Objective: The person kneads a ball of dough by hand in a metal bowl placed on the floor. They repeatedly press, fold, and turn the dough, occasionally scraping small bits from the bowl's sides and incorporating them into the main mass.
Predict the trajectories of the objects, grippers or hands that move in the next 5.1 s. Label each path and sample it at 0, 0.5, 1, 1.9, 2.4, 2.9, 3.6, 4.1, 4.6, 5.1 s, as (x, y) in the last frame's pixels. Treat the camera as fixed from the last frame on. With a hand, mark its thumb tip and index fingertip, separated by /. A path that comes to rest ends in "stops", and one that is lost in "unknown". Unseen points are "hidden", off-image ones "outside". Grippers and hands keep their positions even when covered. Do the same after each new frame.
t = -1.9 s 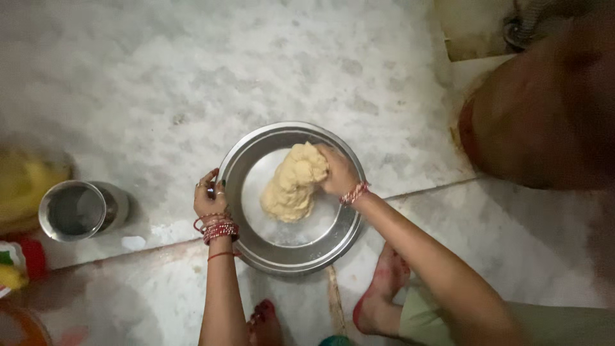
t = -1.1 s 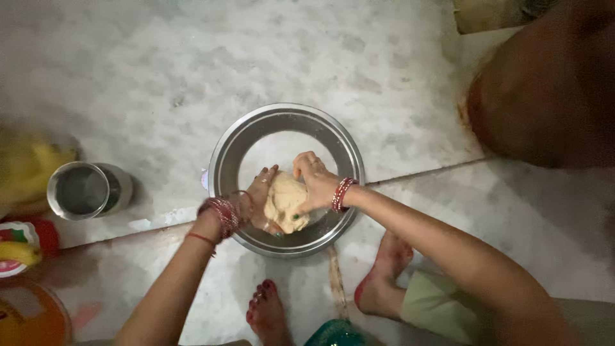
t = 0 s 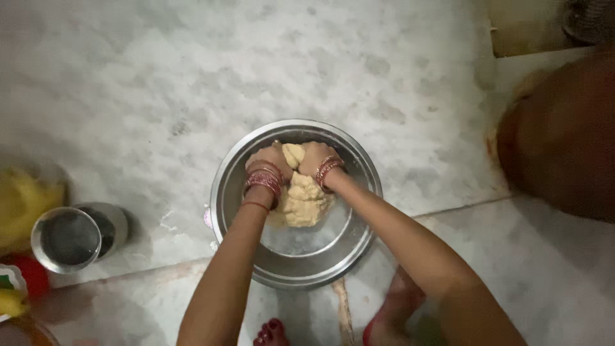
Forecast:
lump of dough: (299, 185) (295, 196) (291, 204) (291, 175) (286, 198) (285, 183) (282, 160) (279, 154) (287, 184) (289, 189)
left hand: (281, 169)/(274, 153) (280, 201)/(275, 175) (291, 225)/(281, 198) (274, 156)/(269, 146) (274, 190)/(274, 173) (287, 211)/(271, 160) (272, 158)/(262, 133) (279, 174)/(260, 127) (278, 197)/(280, 176) (281, 210)/(281, 181)
right hand: (299, 163)/(298, 155) (291, 203)/(286, 169) (299, 217)/(287, 197) (283, 170)/(283, 141) (282, 202)/(279, 166) (287, 201)/(279, 161) (283, 150)/(280, 129) (271, 148)/(273, 122) (299, 194)/(286, 167) (295, 237)/(288, 202)

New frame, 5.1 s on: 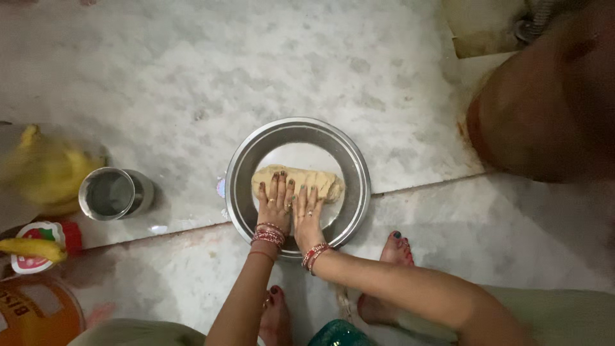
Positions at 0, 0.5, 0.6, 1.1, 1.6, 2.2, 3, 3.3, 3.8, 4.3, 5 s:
lump of dough: (298, 185) (297, 184) (294, 180) (293, 188) (295, 171) (295, 173) (297, 185) (294, 194) (295, 192) (292, 169) (291, 153)
wide steel bowl: (298, 187) (298, 187) (298, 187) (298, 187) (298, 187) (298, 187) (298, 187) (298, 187) (290, 169) (295, 161) (290, 143)
left hand: (291, 205)/(291, 178) (288, 189)/(282, 148) (291, 197)/(284, 151) (284, 198)/(282, 173) (286, 160)/(274, 149) (279, 193)/(276, 145) (289, 214)/(284, 184) (284, 216)/(258, 185) (282, 209)/(277, 178) (280, 167)/(272, 155) (280, 155)/(271, 142)
right hand: (302, 229)/(297, 196) (300, 181)/(307, 154) (299, 178)/(304, 164) (297, 202)/(292, 174) (288, 157)/(291, 150) (282, 182)/(276, 156) (295, 197)/(286, 184) (309, 197)/(307, 164) (303, 211)/(295, 172) (290, 150)/(296, 143) (293, 136)/(298, 130)

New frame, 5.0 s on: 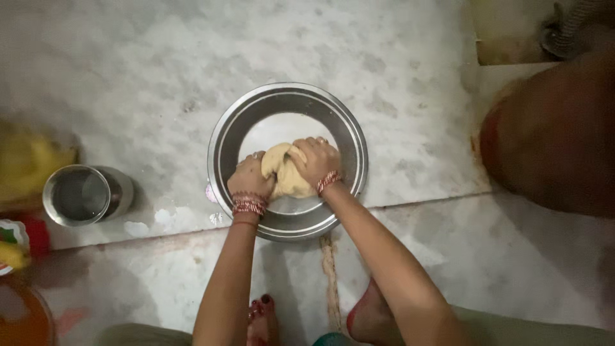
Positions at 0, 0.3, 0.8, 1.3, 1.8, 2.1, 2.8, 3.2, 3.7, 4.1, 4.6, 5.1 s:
lump of dough: (287, 171) (291, 187) (286, 184) (290, 185) (308, 189) (309, 190) (310, 200) (310, 204) (307, 194) (302, 196) (306, 184) (311, 195)
wide steel bowl: (287, 161) (293, 178) (293, 178) (293, 178) (299, 178) (304, 180) (304, 180) (304, 180) (309, 186) (304, 200) (311, 173) (321, 156)
left hand: (275, 173)/(266, 157) (277, 189)/(273, 171) (276, 204)/(246, 158) (275, 191)/(252, 170) (336, 207)/(322, 174) (330, 241)/(332, 205) (306, 193)/(303, 165) (306, 204)/(299, 165) (309, 186)/(296, 152) (300, 162)/(294, 156) (310, 174)/(302, 147) (297, 202)/(298, 164)
right hand: (291, 154)/(296, 147) (299, 175)/(305, 166) (305, 171)/(311, 166) (306, 167)/(312, 165) (309, 183)/(317, 174) (337, 170)/(323, 172) (325, 217)/(317, 165) (320, 214)/(310, 168) (308, 184)/(313, 159) (305, 174)/(313, 149) (310, 193)/(310, 136) (303, 190)/(311, 159)

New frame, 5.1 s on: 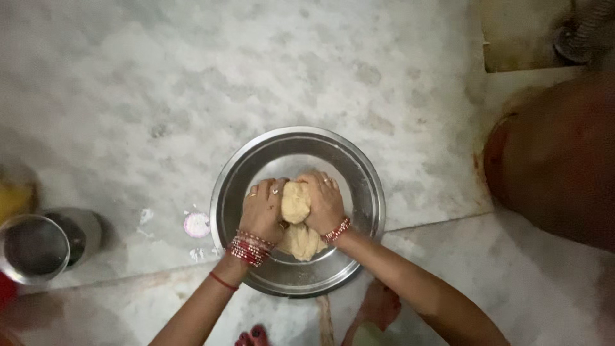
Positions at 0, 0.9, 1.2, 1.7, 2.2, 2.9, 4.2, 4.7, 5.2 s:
lump of dough: (298, 216) (290, 225) (287, 217) (286, 199) (293, 235) (291, 201) (292, 218) (295, 208) (289, 182)
left hand: (283, 223)/(284, 183) (296, 257)/(288, 233) (288, 229)/(272, 192) (277, 189)/(268, 158) (287, 261)/(291, 243) (283, 211)/(281, 161) (291, 238)/(286, 211) (301, 229)/(286, 184) (294, 185)/(279, 154)
right hand: (290, 210)/(297, 178) (296, 251)/(284, 208) (279, 232)/(278, 188) (274, 191)/(279, 163) (309, 249)/(299, 237) (295, 195)/(289, 169) (315, 227)/(305, 200) (294, 232)/(299, 178) (290, 188)/(300, 158)

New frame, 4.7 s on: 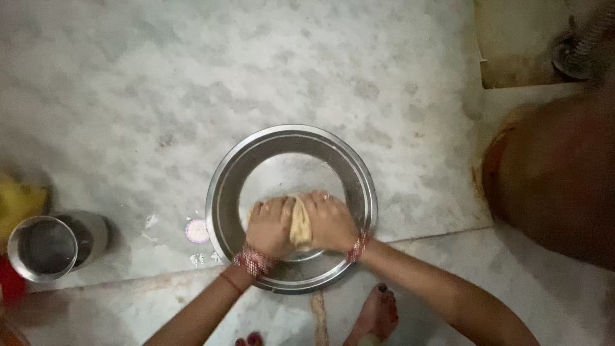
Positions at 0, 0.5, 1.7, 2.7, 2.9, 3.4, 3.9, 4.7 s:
lump of dough: (298, 222) (293, 199) (301, 214) (295, 233) (294, 203) (290, 216) stops
wide steel bowl: (291, 209) (291, 209) (302, 237) (294, 244) (292, 228) (294, 222) stops
left hand: (303, 243)/(290, 199) (298, 200)/(283, 170) (301, 215)/(287, 168) (301, 240)/(295, 208) (297, 214)/(290, 180) (293, 221)/(295, 195) (301, 242)/(295, 212) (302, 229)/(292, 194)
right hand: (296, 246)/(303, 193) (294, 204)/(304, 174) (317, 214)/(312, 190) (309, 234)/(304, 210) (295, 209)/(302, 186) (307, 209)/(301, 198) (302, 241)/(298, 205) (303, 232)/(300, 193)

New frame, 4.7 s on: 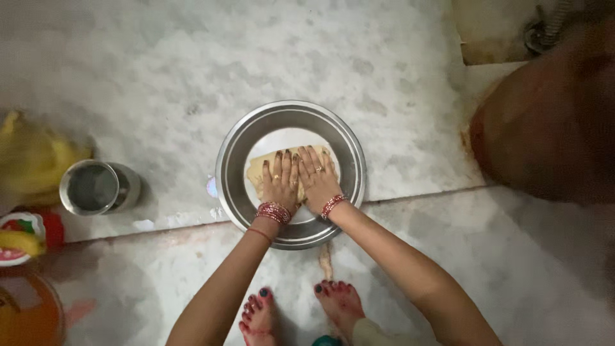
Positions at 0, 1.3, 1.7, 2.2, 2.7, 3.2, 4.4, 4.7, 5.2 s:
lump of dough: (290, 174) (291, 153) stops
left hand: (303, 192)/(294, 158) (287, 200)/(288, 185) (279, 196)/(277, 172) (303, 224)/(304, 190) (294, 225)/(316, 211) (303, 242)/(313, 233) (294, 229)/(307, 218) (293, 221)/(295, 181) (298, 232)/(301, 198)
right hand: (304, 193)/(301, 156) (300, 209)/(289, 195) (302, 188)/(297, 176) (308, 183)/(305, 180) (326, 166)/(309, 170) (291, 211)/(286, 191) (303, 203)/(307, 177) (300, 215)/(305, 170) (295, 214)/(290, 201)

